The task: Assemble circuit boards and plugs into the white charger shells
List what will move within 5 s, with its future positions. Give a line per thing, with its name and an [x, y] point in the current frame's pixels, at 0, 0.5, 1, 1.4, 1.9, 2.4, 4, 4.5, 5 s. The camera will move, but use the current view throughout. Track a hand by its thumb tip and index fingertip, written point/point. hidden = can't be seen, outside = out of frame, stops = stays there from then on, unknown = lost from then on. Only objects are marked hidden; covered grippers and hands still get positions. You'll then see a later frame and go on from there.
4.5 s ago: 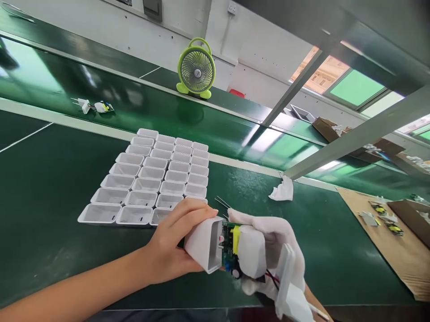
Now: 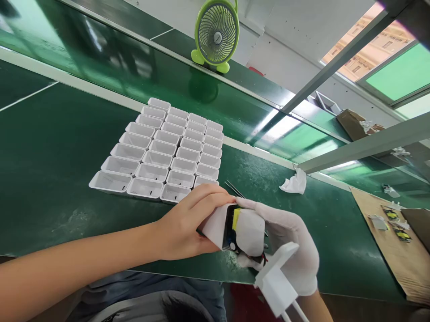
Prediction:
white charger shell: [216, 225] [217, 226] [217, 225] [224, 234] [228, 242] [232, 250] [222, 252] [226, 250] [230, 248]
circuit board with wired plug: [236, 231] [235, 230] [236, 241] [237, 251] [228, 239] [230, 249] [230, 252] [232, 250] [234, 248]
left hand: [229, 236]/[241, 203] [231, 239]/[239, 203] [233, 243]/[238, 203] [232, 266]/[250, 211] [232, 264]/[239, 232] [218, 244]/[245, 249] [199, 251]/[218, 229] [202, 241]/[219, 229] [237, 292]/[240, 235]

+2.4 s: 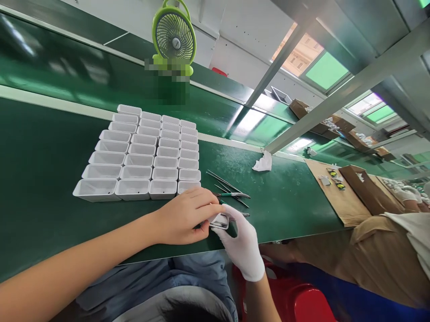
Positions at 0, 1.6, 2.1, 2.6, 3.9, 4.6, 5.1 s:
white charger shell: [219, 221] [213, 228] [216, 225] [219, 223] [229, 225] [223, 226] [222, 234]
circuit board with wired plug: [218, 220] [219, 226] [221, 224] [222, 221] [230, 203] [218, 222] [208, 234]
left hand: [207, 218]/[227, 213] [189, 213]/[201, 195] [191, 209]/[202, 197] [225, 242]/[221, 204] [219, 251]/[226, 205] [222, 260]/[222, 194] [209, 272]/[211, 211]
right hand: [218, 224]/[222, 206] [226, 239]/[222, 236] unknown

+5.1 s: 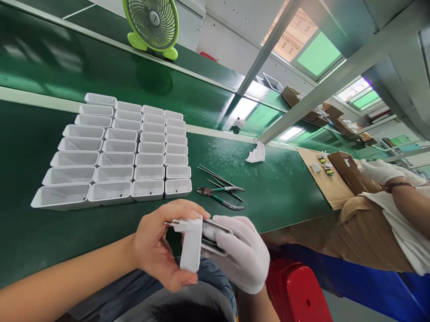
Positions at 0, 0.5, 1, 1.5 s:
white charger shell: [214, 238] [211, 241] [238, 166] [235, 120]
circuit board with wired plug: [198, 239] [197, 243] [237, 164] [236, 113]
left hand: [199, 287]/[200, 216] [195, 293]/[197, 221] [201, 209]/[206, 189] [184, 198]/[198, 189]
right hand: [204, 244]/[207, 229] [202, 251]/[202, 230] [239, 170]/[239, 160] [231, 117]/[238, 114]

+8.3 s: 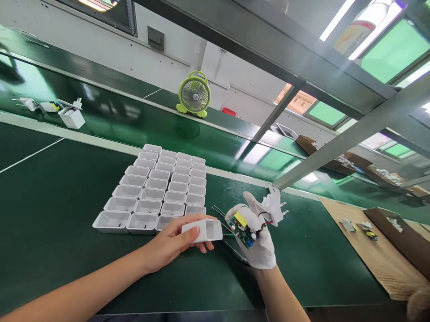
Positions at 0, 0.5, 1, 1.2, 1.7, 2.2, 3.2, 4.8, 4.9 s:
white charger shell: [202, 231] [206, 259] [203, 260] [203, 260] [204, 259] [203, 257] [225, 270] [215, 269] [215, 270]
circuit board with wired plug: [243, 229] [229, 247] [219, 251] [218, 252] [217, 250] [217, 252] [218, 269] stops
left hand: [201, 227]/[214, 225] [200, 220]/[217, 256] [202, 221]/[218, 253] [201, 222]/[223, 251] [203, 222]/[223, 251] [203, 222]/[211, 258] [211, 264]/[219, 238] [198, 247]/[213, 243] [200, 250]/[214, 245]
right hand: [263, 227]/[247, 199] [245, 274]/[239, 230] [234, 290]/[235, 232] [232, 292]/[234, 233] [228, 290]/[233, 234] [229, 292]/[234, 233] [226, 273]/[225, 263] [231, 294]/[223, 274] [229, 287]/[218, 269]

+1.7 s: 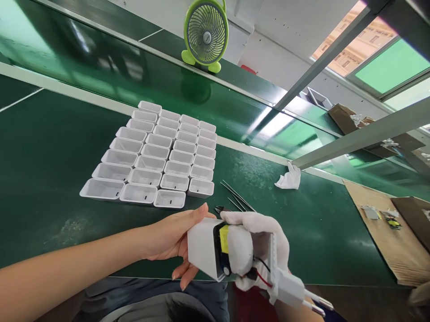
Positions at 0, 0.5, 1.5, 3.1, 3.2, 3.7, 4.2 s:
white charger shell: [207, 248] [206, 247] [230, 253] [219, 248] [219, 249] [207, 264] [211, 254]
left hand: [207, 202]/[230, 234] [208, 202]/[216, 242] [215, 253]/[226, 219] [200, 232]/[219, 228] [202, 235]/[220, 229] [209, 321]/[223, 237] [215, 301]/[221, 231]
right hand: [236, 291]/[249, 226] [237, 291]/[250, 225] [230, 252]/[231, 244] [234, 269]/[228, 254] [232, 262]/[222, 248] [226, 253]/[215, 228] [221, 251]/[214, 239]

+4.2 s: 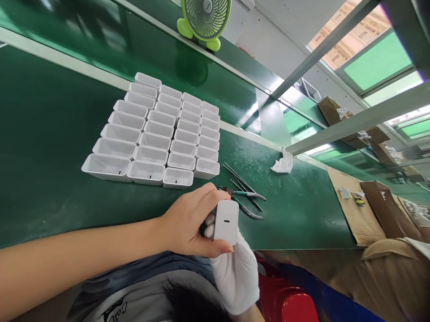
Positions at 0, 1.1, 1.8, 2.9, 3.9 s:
white charger shell: [226, 222] [247, 127] [250, 167] [235, 175] [257, 121]
circuit board with wired plug: hidden [241, 124] [232, 165] [216, 173] [261, 114]
left hand: [235, 257]/[232, 203] [215, 209]/[230, 183] [208, 213]/[223, 185] [206, 215]/[213, 193] [204, 205]/[220, 198]
right hand: [230, 222]/[222, 213] [248, 136]/[252, 115] [251, 182]/[255, 157] [242, 185]/[224, 167] [257, 114]/[263, 114]

